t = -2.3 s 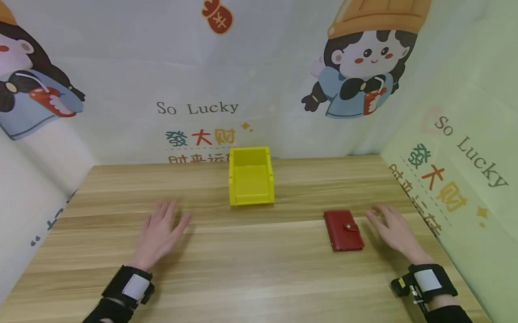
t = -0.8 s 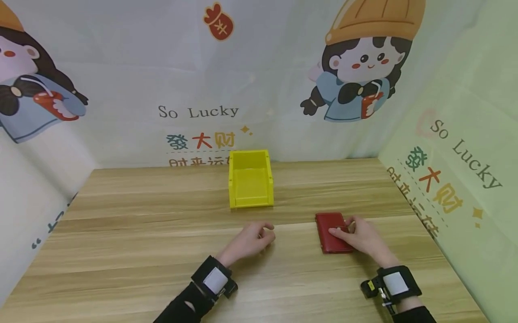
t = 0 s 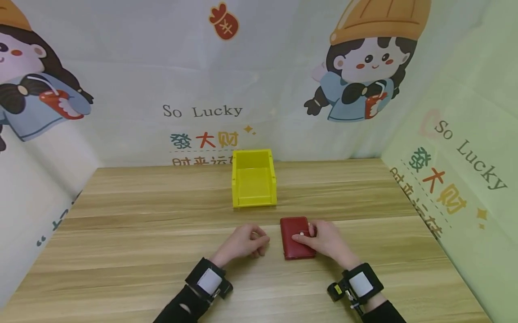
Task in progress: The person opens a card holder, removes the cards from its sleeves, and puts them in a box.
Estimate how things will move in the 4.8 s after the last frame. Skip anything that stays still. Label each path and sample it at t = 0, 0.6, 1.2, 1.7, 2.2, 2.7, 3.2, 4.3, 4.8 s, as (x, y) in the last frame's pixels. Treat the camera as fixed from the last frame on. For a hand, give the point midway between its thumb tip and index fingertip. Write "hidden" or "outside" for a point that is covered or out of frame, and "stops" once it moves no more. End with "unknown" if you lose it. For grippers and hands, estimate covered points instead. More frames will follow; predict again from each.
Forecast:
red card holder: (297, 238) (278, 242) (264, 244) stops
left hand: (262, 234) (256, 233) (249, 232) (245, 230) (248, 228) stops
right hand: (294, 232) (277, 237) (265, 237) (260, 236) (258, 236) (259, 235) (258, 235) (260, 235) (269, 233)

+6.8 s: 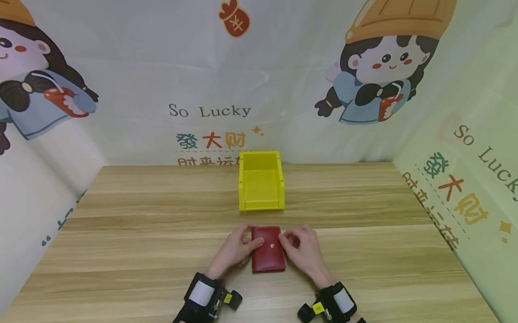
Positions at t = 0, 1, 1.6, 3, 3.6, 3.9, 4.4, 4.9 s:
left hand: (256, 229) (258, 228) (260, 224) (236, 235) (235, 234) (243, 239) (252, 241) (256, 240)
right hand: (273, 234) (275, 234) (270, 232) (252, 247) (251, 248) (258, 241) (273, 237) (272, 238)

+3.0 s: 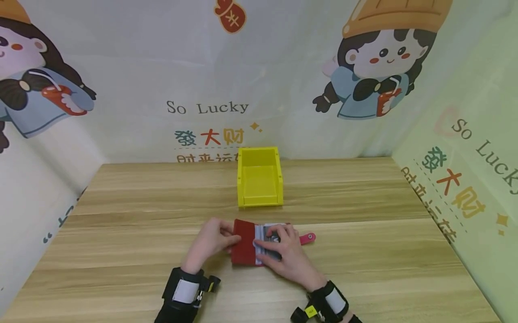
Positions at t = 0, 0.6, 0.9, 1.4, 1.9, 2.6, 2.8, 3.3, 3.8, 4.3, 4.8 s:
left hand: (235, 231) (234, 230) (242, 235) (251, 237) (255, 236) (257, 236) (257, 236) (256, 236) (257, 237) (254, 237) (252, 236)
right hand: (251, 243) (250, 244) (257, 236) (272, 232) stops

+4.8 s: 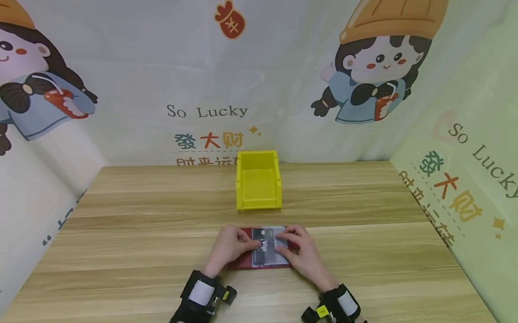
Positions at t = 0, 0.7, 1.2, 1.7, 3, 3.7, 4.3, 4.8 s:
black VIP card: (265, 246) (259, 247) (255, 244) (253, 227) (265, 182) (266, 187) (269, 188) (269, 189)
left hand: (251, 239) (245, 241) (243, 237) (240, 223) (255, 176) (257, 181) (258, 186) (259, 189)

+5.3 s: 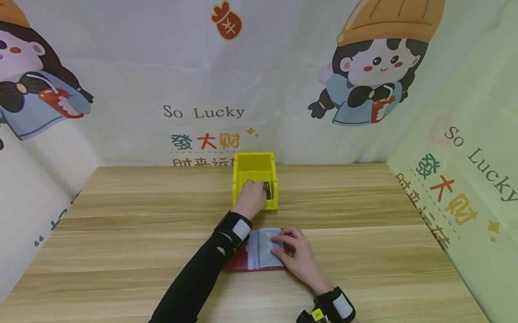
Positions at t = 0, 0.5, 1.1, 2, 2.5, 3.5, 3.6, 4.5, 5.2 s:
left hand: (257, 189) (252, 208) (251, 247) (252, 242) (254, 246) (253, 244) (253, 242) (249, 233) (242, 234)
right hand: (265, 240) (264, 240) (265, 239) (264, 228) (263, 229) (269, 235) (270, 236) (260, 240) (252, 247)

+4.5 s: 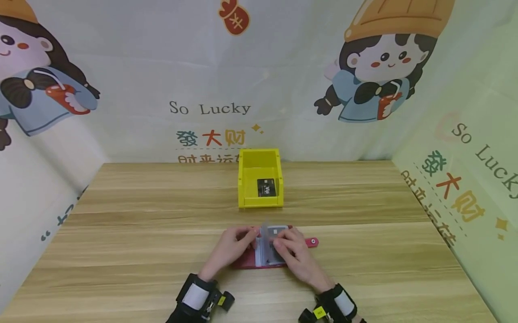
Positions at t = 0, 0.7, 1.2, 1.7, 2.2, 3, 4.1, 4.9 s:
left hand: (254, 229) (248, 231) (242, 234) (237, 229) (254, 238) (260, 236) stops
right hand: (266, 237) (257, 243) (255, 245) (255, 245) (273, 228) stops

